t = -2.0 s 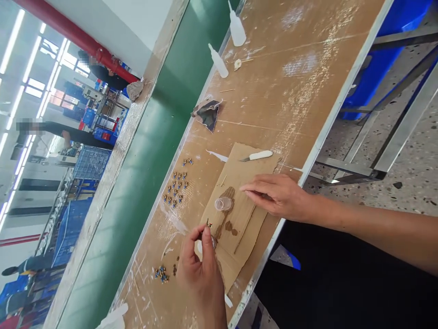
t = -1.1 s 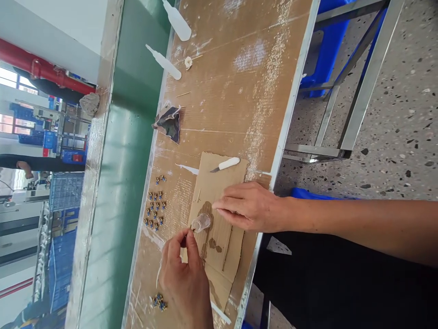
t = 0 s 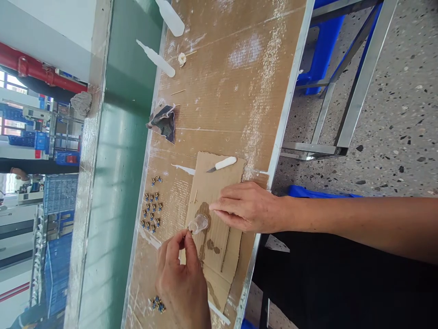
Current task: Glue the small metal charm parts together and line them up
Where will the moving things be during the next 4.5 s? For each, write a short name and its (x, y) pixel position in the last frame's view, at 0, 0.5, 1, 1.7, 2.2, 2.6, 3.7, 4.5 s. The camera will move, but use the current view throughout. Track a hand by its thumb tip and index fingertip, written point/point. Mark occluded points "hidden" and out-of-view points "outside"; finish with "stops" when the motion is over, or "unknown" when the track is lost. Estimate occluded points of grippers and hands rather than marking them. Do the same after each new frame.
small blue and gold metal charm: (190, 229) (186, 234) (179, 246) (196, 324) (196, 320) (197, 318) (197, 316) outside
tiny dark round charm base: hidden hidden hidden (199, 315) (199, 315) (199, 315) (199, 313) outside
left hand: (187, 235)/(189, 233) (184, 240)/(185, 239) (174, 258)/(172, 256) outside outside/(198, 327) (195, 325)/(198, 325) (195, 323)/(198, 320) outside
right hand: (218, 211)/(216, 212) (218, 211)/(216, 212) (218, 212)/(216, 212) (218, 223)/(211, 225) (225, 217)/(214, 220) (221, 219)/(215, 220) (222, 218)/(213, 220) (223, 278)/(210, 292)

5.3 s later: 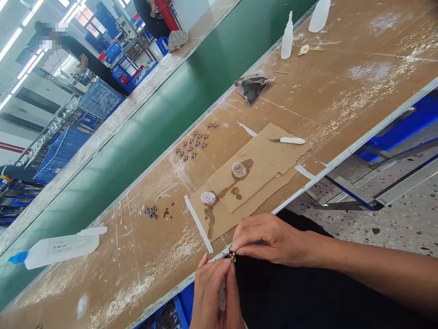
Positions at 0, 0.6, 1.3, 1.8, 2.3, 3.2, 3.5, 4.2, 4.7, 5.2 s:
small blue and gold metal charm: (232, 257) (233, 257) (243, 267) (243, 265) (235, 266) (231, 265) (222, 205) (210, 132) (215, 135) (215, 135)
tiny dark round charm base: (233, 253) (233, 253) (242, 262) (242, 260) (237, 263) (233, 260) hidden hidden hidden hidden
left hand: (231, 272)/(233, 266) (230, 271)/(235, 269) (230, 277)/(247, 280) unknown
right hand: (240, 253)/(233, 258) (241, 252)/(233, 255) (244, 261)/(237, 262) (245, 259)/(239, 263) (242, 255)/(235, 257) (238, 263)/(233, 262) (257, 199)/(245, 199) (271, 156)/(262, 154) (274, 157)/(267, 155) (272, 163)/(267, 159)

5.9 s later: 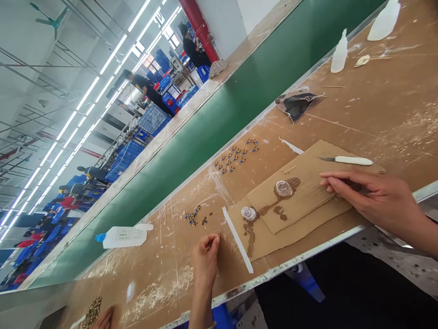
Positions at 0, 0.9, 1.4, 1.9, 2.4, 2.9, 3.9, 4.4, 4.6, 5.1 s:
small blue and gold metal charm: hidden hidden hidden hidden (197, 204) (240, 191) (283, 178) (288, 176) stops
tiny dark round charm base: (218, 236) (225, 243) (226, 243) (226, 238) stops
left hand: (217, 236)/(220, 240) (224, 253)/(221, 246) (221, 253)/(220, 246) (198, 209)/(199, 210) (197, 206)/(195, 205) (243, 196)/(232, 193) (288, 178)/(274, 181) (293, 177)/(280, 180) stops
right hand: (330, 181)/(320, 177) (328, 184)/(321, 180) (324, 185)/(318, 181) (326, 184)/(319, 180) (332, 178)/(317, 177) (337, 173)/(321, 173) (346, 168)/(325, 168) (349, 167)/(327, 167) stops

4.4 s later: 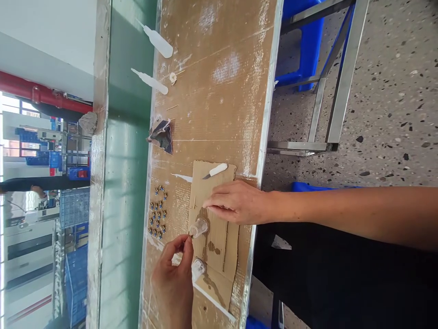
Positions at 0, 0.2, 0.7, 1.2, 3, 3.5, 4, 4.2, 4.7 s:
small blue and gold metal charm: (190, 235) (190, 235) (191, 234) (187, 240) hidden hidden (205, 315) (207, 313) (207, 313)
right hand: (210, 207)/(205, 209) (211, 208)/(205, 210) (210, 207)/(206, 210) (210, 207)/(206, 210) (211, 220)/(209, 218) stops

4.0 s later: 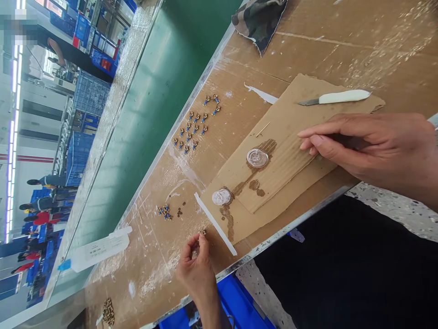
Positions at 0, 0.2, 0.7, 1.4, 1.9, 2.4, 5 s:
small blue and gold metal charm: (203, 232) (203, 232) (205, 232) (233, 273) (264, 299) (265, 302) hidden
tiny dark round charm base: (205, 231) (205, 231) (207, 231) (236, 270) (269, 299) (271, 303) hidden
left hand: (203, 235)/(200, 238) (204, 235)/(202, 237) (203, 233)/(203, 235) (228, 280)/(219, 273) (260, 305)/(246, 289) (260, 311)/(254, 300) unknown
right hand: (317, 137)/(299, 139) (317, 136)/(299, 140) (314, 137)/(300, 138) (284, 261)/(273, 260) (285, 316)/(271, 300) (285, 310)/(273, 299) (312, 276)/(286, 276)

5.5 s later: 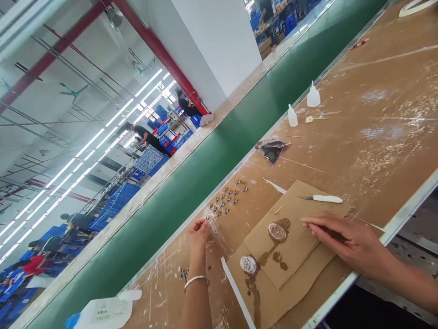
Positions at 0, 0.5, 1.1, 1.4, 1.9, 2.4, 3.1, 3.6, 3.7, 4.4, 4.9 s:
small blue and gold metal charm: (208, 219) (206, 209) stops
left hand: (206, 218)/(206, 221) (203, 209)/(201, 210) (205, 274)/(209, 273) (208, 270)/(212, 271) (220, 301)/(223, 301) outside/(227, 323) outside/(232, 319) outside/(230, 317) outside/(231, 317) (202, 326)/(205, 317) (183, 275)/(181, 275)
right hand: (312, 230)/(303, 224) (310, 230)/(301, 225) (314, 235)/(307, 227) (313, 235)/(306, 228) (315, 234)/(307, 228) (313, 236)/(306, 228) stops

